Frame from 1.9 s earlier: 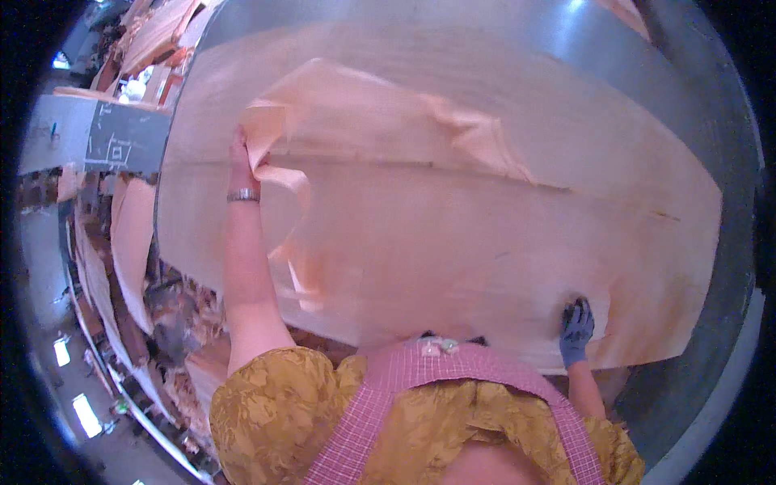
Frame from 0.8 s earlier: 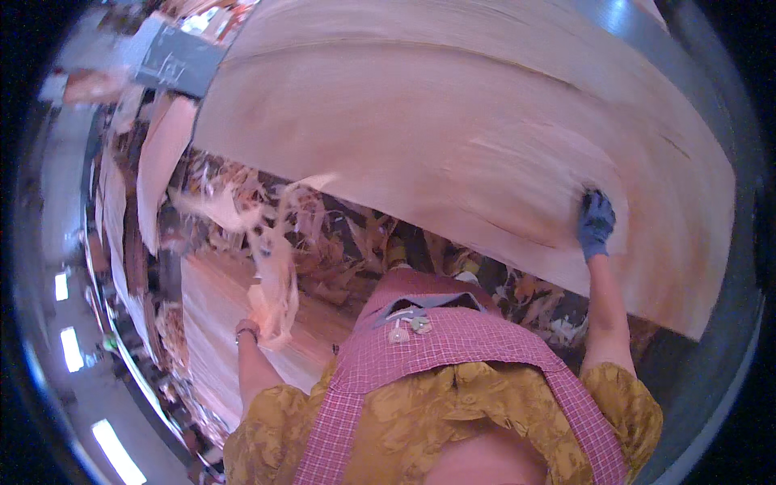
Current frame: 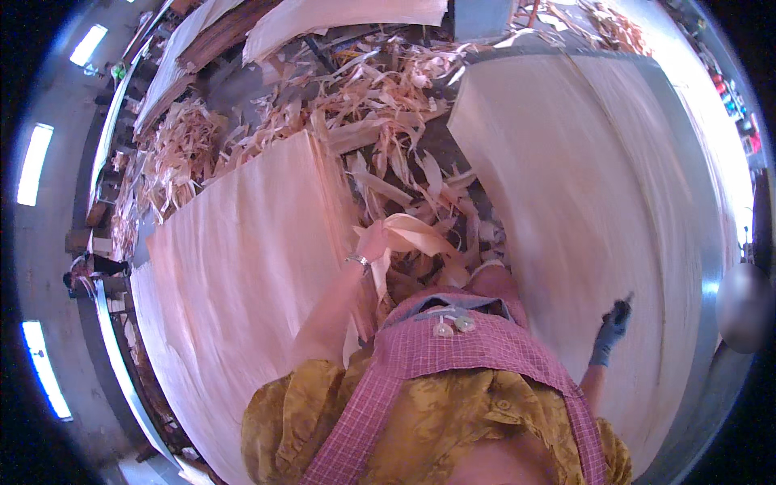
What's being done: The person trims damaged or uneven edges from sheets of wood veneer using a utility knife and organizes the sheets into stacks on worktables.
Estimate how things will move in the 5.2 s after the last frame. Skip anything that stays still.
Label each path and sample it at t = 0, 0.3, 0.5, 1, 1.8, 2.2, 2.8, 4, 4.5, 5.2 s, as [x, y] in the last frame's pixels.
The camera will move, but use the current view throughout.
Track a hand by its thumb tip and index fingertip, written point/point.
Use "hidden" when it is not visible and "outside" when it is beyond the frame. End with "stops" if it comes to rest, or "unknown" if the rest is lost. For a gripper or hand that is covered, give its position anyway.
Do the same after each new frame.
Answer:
ragged veneer scrap: [415, 240] [417, 146] [377, 83] [513, 12] hidden hidden hidden hidden hidden hidden
long wide veneer strip: hidden hidden hidden outside hidden hidden hidden [612, 296] [674, 401] [662, 368]
utility knife: [626, 303] [454, 131] [398, 82] hidden hidden hidden outside [392, 283] [512, 403] outside
left hand: [384, 230]/[382, 225] [397, 131]/[405, 125] [377, 79]/[381, 71] [329, 37]/[330, 40] outside outside unknown
right hand: [612, 306]/[622, 296] [443, 146]/[449, 133] [387, 82]/[386, 86] [538, 3]/outside outside unknown

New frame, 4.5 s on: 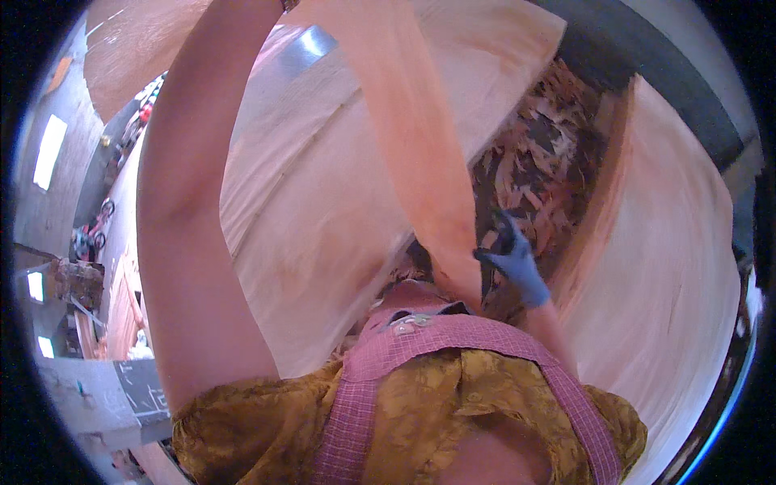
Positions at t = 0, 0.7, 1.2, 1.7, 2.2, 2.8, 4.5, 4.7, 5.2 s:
long wide veneer strip: [388, 73] [380, 68] [323, 63] [322, 56] [336, 70] [325, 73] [332, 75] [320, 84] [302, 99]
utility knife: [501, 227] [503, 22] [389, 2] [404, 30] [420, 47] [376, 34] [401, 40] [366, 48] [262, 129]
left hand: outside [317, 102]/[312, 104] [269, 100]/[266, 104] [281, 109]/[281, 100] [299, 115]/[296, 111] [286, 125]/[281, 124] [283, 125]/[272, 127] [284, 126]/[272, 130] [270, 129]/[248, 127]
right hand: [488, 248]/[495, 217] [506, 24]/[503, 19] [392, 0]/outside [407, 27]/[401, 24] [423, 42]/[416, 41] [378, 39]/[373, 36] [404, 39]/[403, 40] [369, 47]/[365, 49] [266, 130]/[267, 132]

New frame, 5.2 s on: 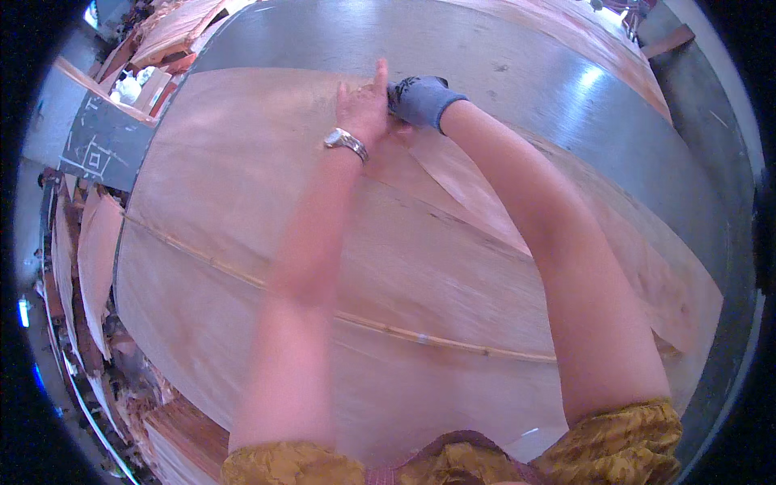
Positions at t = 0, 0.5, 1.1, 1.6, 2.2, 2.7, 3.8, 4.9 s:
long wide veneer strip: [485, 188] [546, 226] [586, 245] [583, 237] [488, 186] [504, 169] stops
tapered veneer offcut: hidden hidden hidden hidden [671, 125] [540, 135] [273, 309] [167, 275]
utility knife: [394, 95] [523, 153] [623, 314] [668, 308] hidden [562, 216] outside [187, 420]
left hand: [400, 114]/[378, 64] [489, 174]/[485, 125] [470, 176]/[466, 124] [480, 174]/[461, 140] [440, 128]/[424, 108] [434, 102]/[412, 70] [223, 445]/[219, 420] unknown
right hand: [394, 108]/[396, 106] [530, 162]/[531, 156] [625, 325]/[631, 314] [667, 311]/[672, 304] unknown

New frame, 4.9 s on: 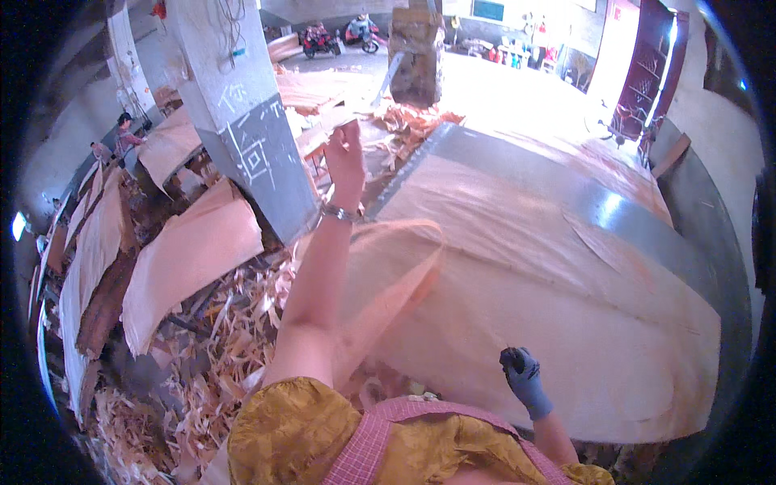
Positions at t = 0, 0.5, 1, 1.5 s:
utility knife: [510, 358] [408, 101] [400, 102] [404, 240]
white tape strip: [389, 75] [398, 83] [396, 162] [429, 207]
left hand: [360, 126]/[360, 127] [387, 106]/[387, 117] [368, 237]/[375, 246] [327, 225]/[326, 225]
right hand: [505, 359]/[506, 359] [407, 105]/[407, 89] [392, 90]/[398, 94] [399, 234]/[397, 237]

